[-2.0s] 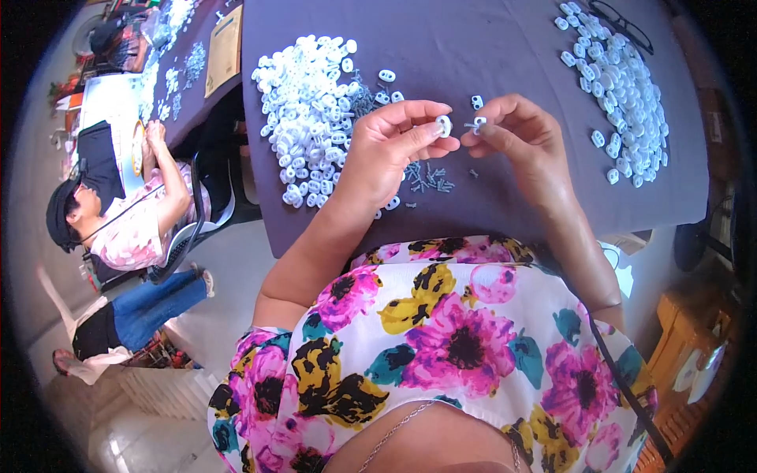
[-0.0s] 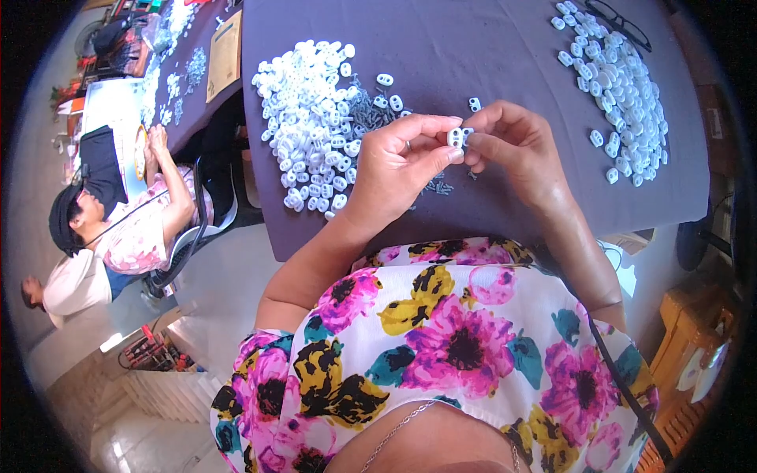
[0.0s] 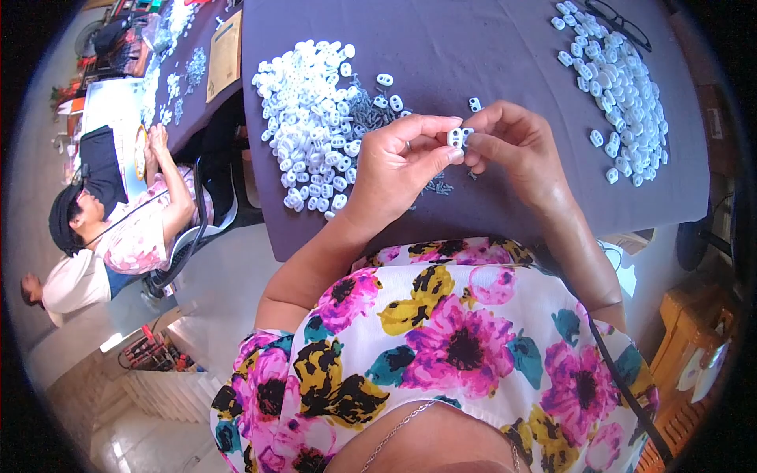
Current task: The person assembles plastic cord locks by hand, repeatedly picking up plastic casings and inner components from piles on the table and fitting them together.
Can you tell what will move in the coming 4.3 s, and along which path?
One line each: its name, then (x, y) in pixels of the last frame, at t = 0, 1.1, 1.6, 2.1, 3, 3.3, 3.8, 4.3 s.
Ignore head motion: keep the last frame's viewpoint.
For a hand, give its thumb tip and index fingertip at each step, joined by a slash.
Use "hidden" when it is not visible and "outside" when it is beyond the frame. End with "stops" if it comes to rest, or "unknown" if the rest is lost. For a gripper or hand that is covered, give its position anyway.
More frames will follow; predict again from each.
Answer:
cord lock plunger with spring: (467, 136) (473, 145) (468, 148) (471, 161) (476, 150) (475, 148) (472, 150) (469, 150)
right hand: (471, 138)/(468, 130) (477, 146)/(476, 142) (476, 155)/(469, 133) (476, 179)/(457, 143) (479, 156)/(476, 145) (479, 154)/(474, 143) (476, 153)/(472, 137) (468, 154)/(470, 138)

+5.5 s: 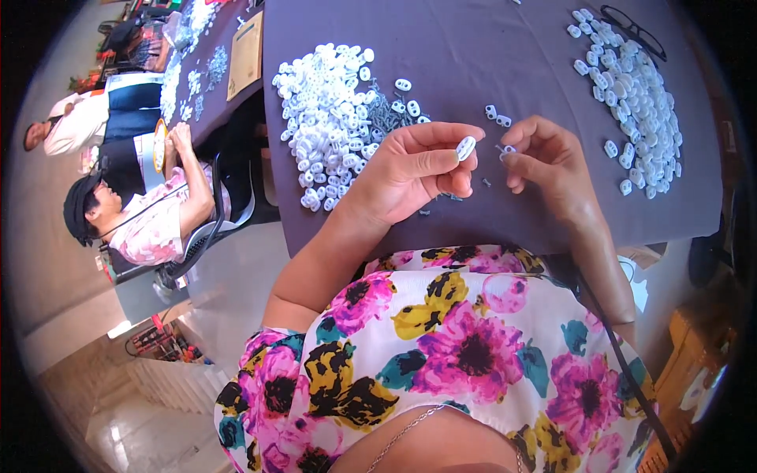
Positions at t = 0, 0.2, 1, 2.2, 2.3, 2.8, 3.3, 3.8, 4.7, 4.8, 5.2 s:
white oval cord lock casing: (466, 148) (467, 147) (545, 157) (506, 139) (499, 136) (503, 137) (504, 139) (503, 144) stops
cord lock plunger with spring: (507, 153) (507, 152) hidden (526, 138) (524, 143) (528, 148) (523, 150) (521, 152) stops
left hand: (448, 153)/(475, 130) (448, 153)/(475, 129) (528, 157)/(554, 148) (503, 154)/(510, 125) (497, 150)/(503, 122) (496, 148)/(507, 120) (500, 153)/(509, 123) (500, 157)/(509, 129) (497, 157)/(504, 133) stops
right hand: (507, 156)/(506, 143) (506, 155)/(505, 143) (506, 164)/(506, 151) (525, 141)/(522, 131) (525, 145)/(522, 135) (528, 151)/(525, 138) (526, 153)/(522, 140) (523, 154)/(520, 124) (520, 155)/(516, 123) stops

